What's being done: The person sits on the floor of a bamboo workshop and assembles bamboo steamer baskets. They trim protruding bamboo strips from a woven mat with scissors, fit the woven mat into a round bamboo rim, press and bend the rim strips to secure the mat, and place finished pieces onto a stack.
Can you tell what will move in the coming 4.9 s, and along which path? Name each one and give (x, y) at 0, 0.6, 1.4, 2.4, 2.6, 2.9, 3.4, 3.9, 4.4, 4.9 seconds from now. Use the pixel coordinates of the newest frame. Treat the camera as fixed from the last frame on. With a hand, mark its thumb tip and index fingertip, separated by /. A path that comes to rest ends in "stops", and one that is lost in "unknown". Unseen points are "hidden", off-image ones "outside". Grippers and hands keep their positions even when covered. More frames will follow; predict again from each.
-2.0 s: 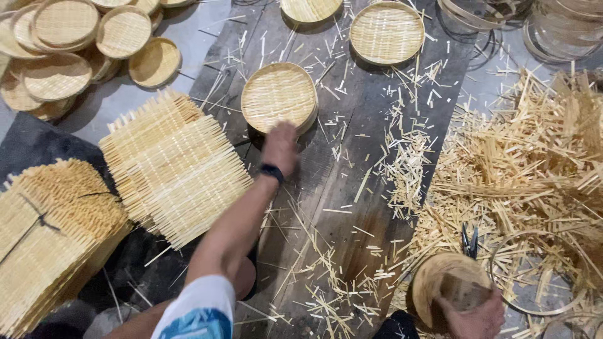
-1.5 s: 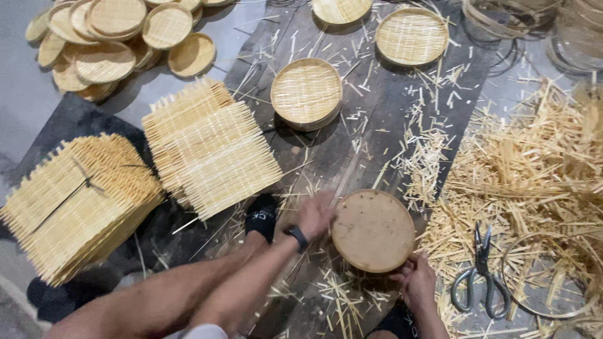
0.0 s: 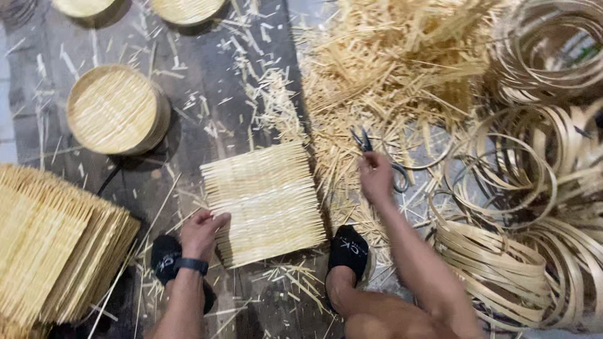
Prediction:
thin bamboo rim hoop: (410, 143) (316, 168) (311, 297) (267, 198) (267, 201) (271, 204) (262, 192) (265, 193) stops
left hand: (226, 217)/(217, 214) (229, 156)/(236, 140) (256, 163)/(266, 215) (191, 146)/(203, 168) (197, 153)/(209, 168) (211, 155)/(214, 175) (228, 190)/(224, 183) (230, 192)/(225, 187) (233, 194)/(232, 184) (237, 195)/(231, 189)
right hand: (357, 165)/(363, 160) (376, 192)/(370, 188) (279, 215)/(284, 210) (334, 125)/(312, 140) (332, 129)/(318, 150) (324, 136)/(325, 157) (306, 171)/(311, 165) (309, 175)/(313, 170) (313, 171)/(316, 169) (314, 175)/(318, 170)

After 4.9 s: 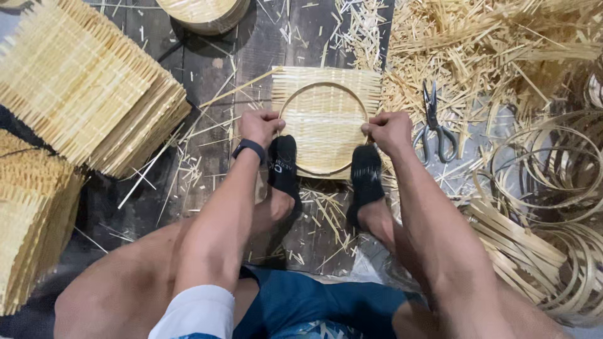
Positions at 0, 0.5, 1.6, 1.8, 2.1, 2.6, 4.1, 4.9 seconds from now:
round wooden mold with handle: hidden hidden hidden hidden hidden hidden (322, 134) (337, 150)
woven bamboo mat: (325, 123) (325, 124) (329, 116) (338, 115) (328, 119) (330, 129) (338, 121) (371, 143)
thin bamboo rim hoop: (323, 129) (323, 133) (327, 139) (330, 139) (320, 144) (318, 139) (321, 136) (334, 152)
dark metal scissors: (432, 123) (432, 123) (432, 123) (432, 123) (432, 123) (432, 123) (384, 154) (385, 148)
left hand: (281, 124)/(277, 116) (281, 129)/(277, 123) (326, 92)/(325, 94) (324, 89)/(324, 92) (322, 95)/(317, 100) (327, 111)/(318, 97) (347, 154)/(319, 111) (342, 181)/(345, 131)
right hand: (365, 127)/(370, 124) (366, 129)/(369, 127) (298, 178)/(297, 152) (311, 151)/(311, 138) (338, 102)/(336, 104) (410, 103)/(410, 109) (368, 164)/(368, 174) (386, 159)/(400, 150)

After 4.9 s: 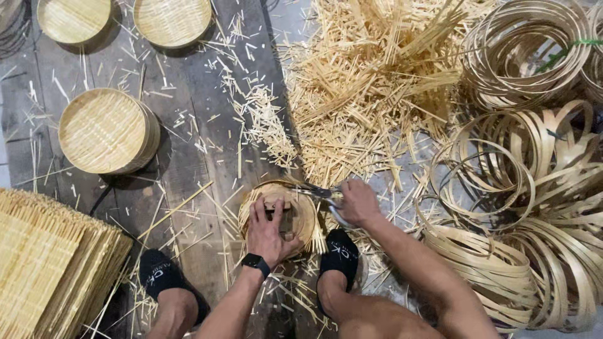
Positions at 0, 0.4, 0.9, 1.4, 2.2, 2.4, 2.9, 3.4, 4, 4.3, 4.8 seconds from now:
dark metal scissors: (328, 197) (319, 194) (319, 193) (328, 192) (324, 188) (319, 188) (314, 187) (326, 188) (320, 185) (325, 185) (319, 184)
left hand: (298, 243)/(281, 198) (290, 248)/(288, 201) (300, 211)/(269, 189) (300, 224)/(278, 191) (298, 223)/(272, 198) (300, 212)/(252, 195) (302, 220)/(266, 189) (297, 244)/(284, 196) (301, 217)/(274, 195) (296, 232)/(284, 200) (283, 248)/(292, 211)
right hand: (337, 204)/(346, 191) (334, 202)/(343, 189) (339, 200)/(343, 187) (335, 197)/(342, 184) (336, 194)/(339, 180) (329, 200)/(339, 177) (330, 193)/(344, 185) (335, 193)/(344, 181) (327, 194)/(338, 179) (332, 192)/(342, 181) (330, 194)/(343, 177)

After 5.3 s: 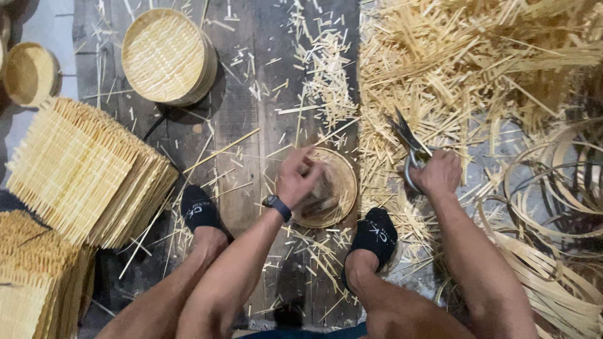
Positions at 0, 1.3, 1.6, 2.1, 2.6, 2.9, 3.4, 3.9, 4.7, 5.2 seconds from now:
round wooden mold with handle: (319, 189) (324, 197) (323, 194) (327, 185) (340, 165) (354, 164) (362, 165) (357, 169) (349, 187) (319, 177)
woven bamboo mat: (319, 188) (324, 197) (323, 194) (327, 184) (335, 155) (351, 152) (357, 151) (352, 156) (262, 132) (303, 159)
thin bamboo rim hoop: (319, 188) (324, 197) (323, 194) (327, 184) (335, 155) (351, 152) (357, 151) (352, 156) (262, 132) (303, 159)
left hand: (322, 170)/(316, 155) (294, 180)/(287, 176) (296, 172)/(287, 170) (306, 206)/(310, 203) (312, 182)/(308, 160) (329, 170)/(324, 150) (341, 159)/(338, 148) (327, 144)/(328, 141) (212, 107)/(226, 121) (283, 124)/(279, 119)
right hand: (406, 173)/(433, 162) (361, 196)/(357, 197) (362, 191)/(361, 192) (359, 198)/(355, 203) (349, 180)/(359, 159) (353, 173)/(355, 161) (351, 176)/(350, 168) (342, 181)/(347, 172) (394, 192)/(383, 181) (359, 208)/(360, 196)

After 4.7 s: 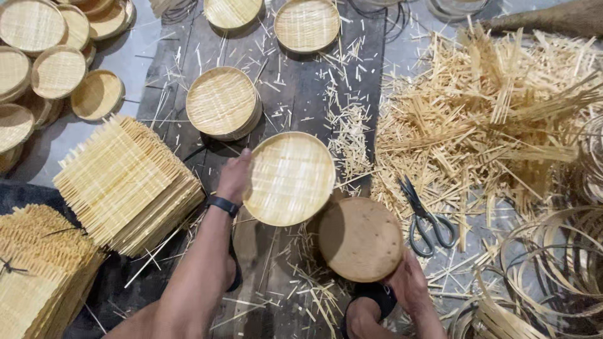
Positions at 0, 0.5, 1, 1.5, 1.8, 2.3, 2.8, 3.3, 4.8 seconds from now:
round wooden mold with handle: (360, 239) (335, 224) (310, 210) (310, 210) (310, 210) (310, 210) (310, 210) (310, 210) hidden
woven bamboo mat: (287, 179) (321, 208) (310, 154) (220, 93) (222, 97) stops
thin bamboo rim hoop: (287, 179) (321, 208) (310, 154) (220, 93) (222, 97) stops
flat wooden stick: hidden (365, 239) (365, 227) (373, 240) (374, 240) (367, 229) (366, 224) (365, 222) hidden
woven bamboo mat: (118, 181) (118, 181) (118, 181) (118, 181) (118, 181) (118, 181) (112, 159) (104, 159) (312, 226)
left hand: (248, 151)/(256, 164) (306, 175)/(303, 170) (291, 189)/(297, 181) (232, 139)/(237, 123) (234, 140)/(238, 127) (197, 174)/(172, 139) (126, 201)/(128, 197) (100, 192)/(101, 183) (253, 222)/(250, 219)
right hand: (397, 253)/(387, 242) (363, 264)/(365, 252) (365, 265)/(365, 256) (375, 276)/(375, 265) (376, 278)/(377, 266) (370, 266)/(371, 256) (367, 255)/(368, 248) (368, 255)/(367, 247) (469, 267)/(501, 264)

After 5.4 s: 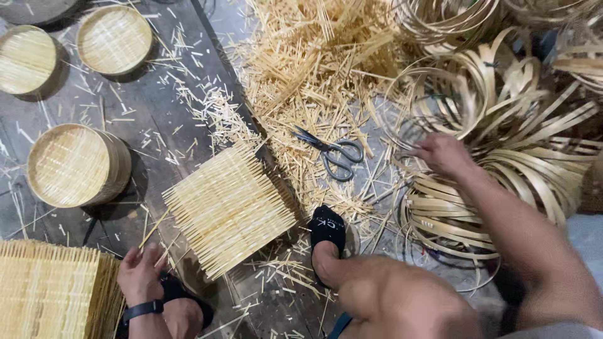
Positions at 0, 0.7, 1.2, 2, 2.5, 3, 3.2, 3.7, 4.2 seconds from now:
thin bamboo rim hoop: (429, 108) (429, 110) (294, 177) (292, 255) (241, 204) (210, 182) (213, 185) (236, 195) (236, 186)
left hand: (153, 247)/(139, 247) (175, 207)/(152, 195) (217, 184)/(227, 164) (198, 177)/(229, 223) (170, 184)/(205, 202) (139, 192)/(159, 196) (151, 192)/(168, 200) (158, 190)/(166, 201) (195, 204)/(192, 203)
right hand: (414, 156)/(419, 151) (435, 94)/(430, 91) (284, 136)/(276, 121) (236, 224)/(234, 218) (224, 221)/(229, 210) (248, 121)/(244, 130) (252, 122)/(250, 135) (252, 137)/(269, 156) (262, 160)/(266, 153)

